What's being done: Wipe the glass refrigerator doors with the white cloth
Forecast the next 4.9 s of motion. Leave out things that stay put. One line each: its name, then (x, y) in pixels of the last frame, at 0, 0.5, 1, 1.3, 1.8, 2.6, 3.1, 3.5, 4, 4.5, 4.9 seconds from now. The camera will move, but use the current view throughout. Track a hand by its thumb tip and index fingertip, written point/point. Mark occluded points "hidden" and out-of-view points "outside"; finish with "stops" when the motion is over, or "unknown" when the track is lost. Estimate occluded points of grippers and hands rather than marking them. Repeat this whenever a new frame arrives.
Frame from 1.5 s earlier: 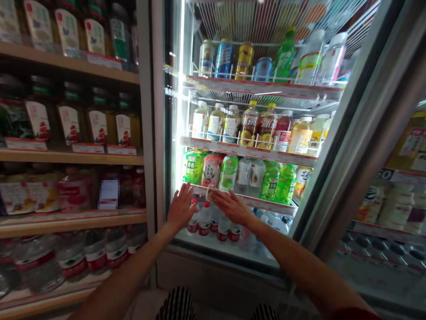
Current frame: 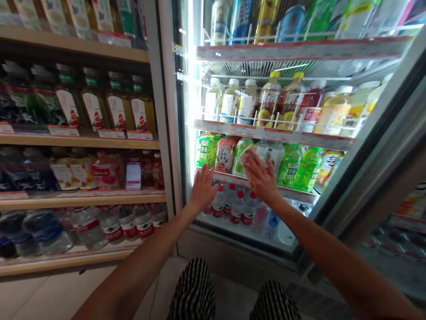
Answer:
white cloth: (249, 157) (260, 195) (292, 190) (317, 198) (285, 164) (249, 146) (237, 117) (205, 113) (198, 105) (403, 81) (311, 75)
left hand: (216, 185)/(214, 169) (243, 191)/(244, 175) (249, 193)/(252, 176) (244, 189)/(245, 172) (226, 179)/(223, 163) (208, 158)/(201, 141) (197, 152)/(188, 136) (183, 150)/(174, 134) (179, 138)/(168, 120) (197, 123)/(187, 103) (219, 112)/(212, 92)
right hand: (250, 180)/(241, 170) (274, 203)/(263, 196) (298, 203)/(291, 192) (308, 209)/(311, 195) (290, 177)/(286, 163) (261, 159)/(251, 145) (236, 142)/(228, 126) (208, 141)/(198, 128) (204, 128)/(194, 114) (348, 103)/(374, 78) (303, 98)/(306, 76)

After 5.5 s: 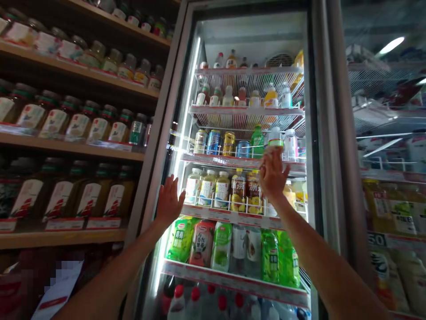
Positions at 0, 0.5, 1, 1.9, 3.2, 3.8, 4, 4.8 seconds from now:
white cloth: (272, 156) (225, 141) (185, 150) (195, 174) (193, 186) (229, 223) (188, 195) (190, 205)
left hand: (184, 192)/(179, 179) (175, 195)/(170, 181) (160, 196)/(154, 181) (196, 182)/(194, 168) (204, 204)/(198, 188) (219, 232)/(224, 216) (201, 216)/(199, 201) (199, 226)/(198, 211)
right hand: (258, 168)/(258, 155) (216, 156)/(212, 145) (184, 170)/(178, 162) unknown

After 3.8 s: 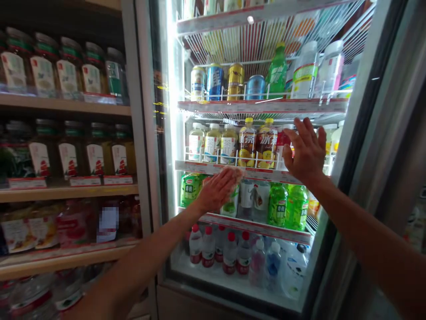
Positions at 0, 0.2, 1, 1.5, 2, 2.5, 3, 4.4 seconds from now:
white cloth: (234, 177) (184, 148) (188, 159) (187, 164) (237, 189) (235, 186) (199, 174) (240, 199)
left hand: (224, 185)/(228, 170) (202, 171)/(197, 155) (202, 180)/(198, 165) (203, 185)/(196, 171) (223, 198)/(228, 185) (227, 200)/(233, 188) (211, 199)/(212, 186) (234, 220)/(228, 201)
right hand: (285, 146)/(283, 130) (285, 147)/(283, 131) (283, 149)/(282, 132) (287, 161)/(286, 143) (283, 168)/(281, 153) (285, 171)/(280, 157) (285, 170)/(280, 153) (243, 200)/(237, 189)

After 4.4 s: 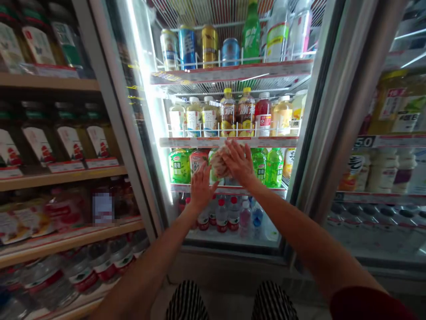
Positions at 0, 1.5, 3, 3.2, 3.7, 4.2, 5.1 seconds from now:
white cloth: (220, 163) (276, 171) (181, 170) (165, 192) (164, 188) (203, 176) (240, 202)
left hand: (217, 181)/(211, 166) (211, 201)/(209, 185) (165, 202)/(157, 188) (153, 204)/(144, 190) (150, 206)/(141, 193) (183, 202)/(177, 187) (221, 208)/(220, 191)
right hand: (224, 163)/(218, 154) (272, 192)/(268, 180) (189, 194)/(178, 188) (175, 197)/(164, 194) (176, 203)/(166, 200) (212, 196)/(202, 189) (250, 209)/(240, 204)

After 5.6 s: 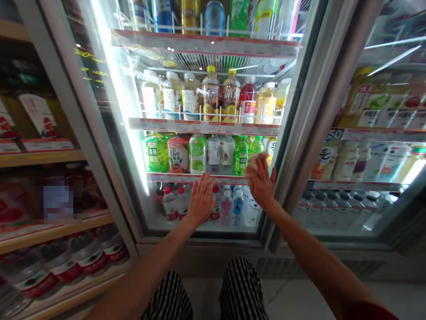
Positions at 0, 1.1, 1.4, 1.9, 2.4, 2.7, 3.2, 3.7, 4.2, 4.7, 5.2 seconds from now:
white cloth: (256, 164) (227, 192) (218, 176) (192, 191) (176, 162) (157, 181) (132, 168) (143, 170) (173, 149) (126, 119) (121, 108)
left hand: (213, 197)/(215, 181) (199, 200)/(201, 183) (191, 200)/(191, 183) (177, 197)/(175, 182) (161, 190)/(153, 175) (149, 192)/(141, 176) (121, 197)/(114, 181) (119, 194)/(110, 179) (176, 173)/(172, 156) (153, 133)/(134, 119) (149, 130)/(131, 110)
right hand: (249, 184)/(246, 173) (234, 199)/(226, 190) (222, 193)/(215, 184) (203, 197)/(192, 191) (185, 186)/(171, 177) (171, 192)/(155, 187) (145, 187)/(129, 180) (155, 189)/(141, 184) (182, 171)/(172, 161) (245, 136)/(248, 122) (247, 138)/(246, 123)

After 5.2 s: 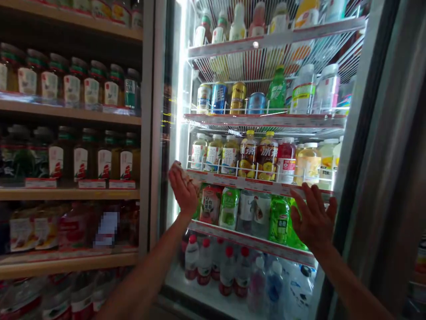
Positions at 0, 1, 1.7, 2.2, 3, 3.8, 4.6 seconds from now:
white cloth: (178, 170) (232, 186) (184, 170) (192, 168) (206, 163) hidden (225, 212)
left hand: (194, 187)/(185, 172) (220, 198)/(222, 182) (198, 189)/(192, 174) unknown
right hand: (293, 206)/(292, 191) (278, 192)/(279, 174) (279, 192)/(279, 176) (279, 193)/(280, 175) (284, 196)/(289, 176) (293, 205)/(303, 187) (287, 209)/(296, 191)

